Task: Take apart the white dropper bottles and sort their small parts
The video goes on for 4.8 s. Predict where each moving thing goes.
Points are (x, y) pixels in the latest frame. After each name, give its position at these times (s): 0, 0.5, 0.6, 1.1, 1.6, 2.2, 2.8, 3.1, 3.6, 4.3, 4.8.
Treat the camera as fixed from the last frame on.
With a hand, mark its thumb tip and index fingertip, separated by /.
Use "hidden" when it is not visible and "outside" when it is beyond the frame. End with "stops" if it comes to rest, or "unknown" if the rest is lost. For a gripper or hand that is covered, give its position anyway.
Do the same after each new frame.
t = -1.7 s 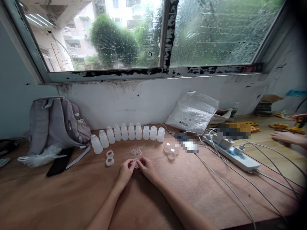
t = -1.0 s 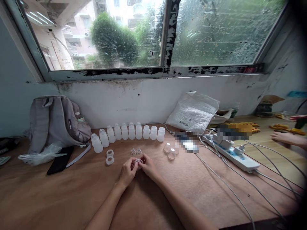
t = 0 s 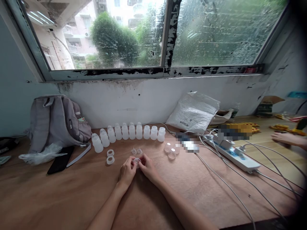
white collar with clear dropper tip: (137, 161) (133, 162) (132, 161) (132, 162) (131, 159) (131, 157) (132, 157) (131, 154) stops
white plastic bottle: (147, 132) (147, 132) (147, 132) (147, 132) (145, 136) (147, 149) (145, 154) (140, 157) (138, 159) stops
left hand: (135, 163)/(136, 161) (131, 157)/(130, 153) (132, 159)/(132, 154) (133, 162)/(132, 158) (131, 159)/(131, 156) (130, 156)/(131, 156) (130, 156)/(131, 156) (128, 154)/(130, 155) (126, 154)/(128, 155) (127, 155)/(128, 156) (127, 155)/(129, 153)
right hand: (139, 162)/(139, 162) (137, 163)/(135, 158) (140, 159)/(139, 154) (148, 139)/(147, 132) (145, 135)/(145, 134) (147, 146)/(150, 141) (142, 158)/(144, 149) (139, 163)/(140, 152) (139, 164)/(140, 154) (140, 165)/(141, 154) (140, 163)/(142, 159)

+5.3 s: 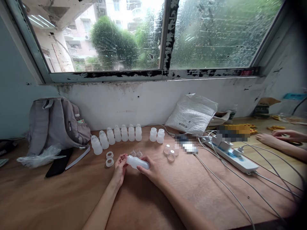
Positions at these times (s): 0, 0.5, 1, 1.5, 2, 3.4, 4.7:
white collar with clear dropper tip: (129, 160) (130, 159) (130, 163) (127, 167) (125, 165) (133, 154) (144, 160)
white plastic bottle: (138, 164) (140, 164) (138, 170) (135, 173) (134, 174) (134, 167) (139, 173)
left hand: (126, 157)/(126, 154) (126, 157)/(125, 153) (130, 158)/(128, 156) (130, 160)/(129, 162) (129, 159)/(127, 161) (134, 160)/(136, 160) (143, 169)/(142, 164)
right hand: (139, 166)/(141, 162) (140, 165)/(141, 161) (138, 165)/(137, 167) (134, 175)/(135, 171) (135, 169)/(132, 175) (155, 160)/(151, 152) (148, 155)/(147, 158)

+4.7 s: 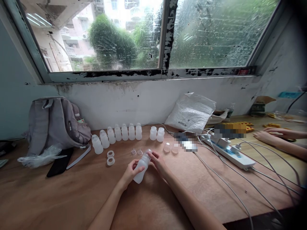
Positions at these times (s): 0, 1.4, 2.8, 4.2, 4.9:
white collar with clear dropper tip: (145, 158) (147, 167) (142, 150) hidden (145, 126)
white plastic bottle: (141, 171) (138, 169) (140, 159) hidden (145, 132)
clear dome cap: (148, 155) (152, 167) (142, 148) hidden (145, 125)
left hand: (144, 167)/(143, 162) (139, 166)/(139, 165) (140, 165)/(138, 154) (142, 170)/(139, 160) (139, 168)/(137, 159)
right hand: (149, 153)/(148, 156) (151, 151)/(146, 162) (151, 152)/(149, 154) unknown

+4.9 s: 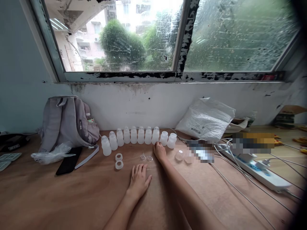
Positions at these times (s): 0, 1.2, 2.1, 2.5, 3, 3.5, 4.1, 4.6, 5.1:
white screw collar ring: (119, 165) (140, 165) (148, 169) (148, 168) (149, 168) (152, 170) (148, 168) (148, 169) (148, 172)
clear dropper tip: (149, 158) (153, 168) (149, 168) (149, 168) (149, 167) (151, 171) (148, 169) (147, 171) (149, 172)
left hand: (150, 176)/(148, 165) (143, 167)/(140, 160) (147, 165)/(149, 165) (149, 170)/(149, 162) (149, 170)/(149, 164) (152, 176)/(152, 169) (146, 170)/(148, 167) (146, 172)/(147, 167) (146, 173)/(148, 167)
right hand: (155, 146)/(156, 145) (157, 168)/(154, 163) (154, 168)/(150, 163) (152, 170)/(149, 165) (152, 170)/(150, 167) (154, 172)/(154, 170) (150, 170)/(150, 169) (151, 171)/(151, 171) (153, 165)/(152, 165)

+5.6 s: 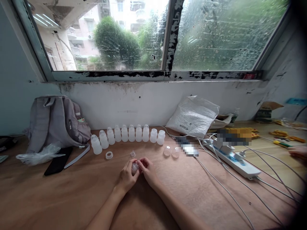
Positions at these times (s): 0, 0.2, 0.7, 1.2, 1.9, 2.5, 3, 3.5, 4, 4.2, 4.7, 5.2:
white screw collar ring: (135, 167) (135, 166) (132, 168) (131, 166) (132, 163) (129, 161) (131, 162) (130, 161) (130, 161) (132, 158) (126, 165) (126, 167)
clear dropper tip: (136, 167) (136, 166) (134, 167) (132, 165) (131, 159) (126, 160) (128, 162) (127, 160) (126, 158) (129, 155) (121, 162) (121, 163)
white plastic bottle: (153, 135) (153, 135) (153, 135) (152, 136) (145, 155) (138, 162) (139, 162) (140, 163) (139, 167) (141, 167) (134, 172) (135, 176)
left hand: (138, 170)/(138, 161) (138, 168)/(139, 162) (132, 170)/(134, 164) (133, 165)/(131, 164) (129, 159)/(129, 161) (129, 158)/(130, 160) (132, 159)/(131, 164) (131, 159)/(130, 160) (128, 160)/(128, 154) (130, 159)/(131, 157) (130, 160)/(131, 161) (129, 162)/(129, 162)
right hand: (139, 161)/(139, 163) (140, 159)/(139, 163) (149, 153)/(149, 149) (154, 138)/(154, 130) (146, 153)/(147, 144) (145, 168)/(137, 153) (149, 166)/(138, 154) (145, 168)/(141, 159) (138, 171)/(139, 165) (139, 166)/(140, 164) (134, 178)/(134, 167) (134, 174)/(135, 169)

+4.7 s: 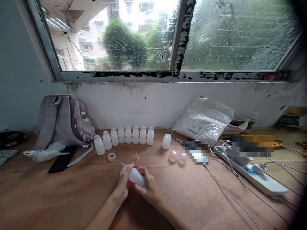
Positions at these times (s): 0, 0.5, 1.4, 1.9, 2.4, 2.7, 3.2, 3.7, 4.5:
white screw collar ring: (129, 169) (128, 171) (130, 157) (136, 157) (145, 165) (147, 166) (147, 166) (143, 174) (143, 178)
clear dropper tip: (124, 165) (123, 167) (128, 152) (137, 152) (148, 161) (150, 163) (150, 162) (148, 173) (147, 177)
white plastic bottle: (137, 178) (137, 183) (136, 170) (133, 171) (138, 176) (139, 177) (139, 176) (131, 178) (131, 180)
clear dome cap: (174, 157) (174, 157) (173, 156) (165, 158) (160, 154) (152, 161) (151, 162) (148, 173) (148, 177)
left hand: (132, 164)/(134, 165) (132, 166)/(131, 166) (134, 166)/(134, 160) (135, 166)/(135, 160) (142, 171)/(140, 165) (143, 172)/(142, 167) (142, 173)/(142, 167) (136, 177)/(137, 171) (135, 181)/(137, 174)
right hand: (136, 184)/(137, 172) (137, 180)/(138, 174) (163, 157)/(164, 151) (166, 155)/(169, 149) (164, 153)/(164, 153) (156, 158)/(154, 158) (154, 159)/(153, 160) (151, 170)/(153, 170) (150, 175)/(152, 173)

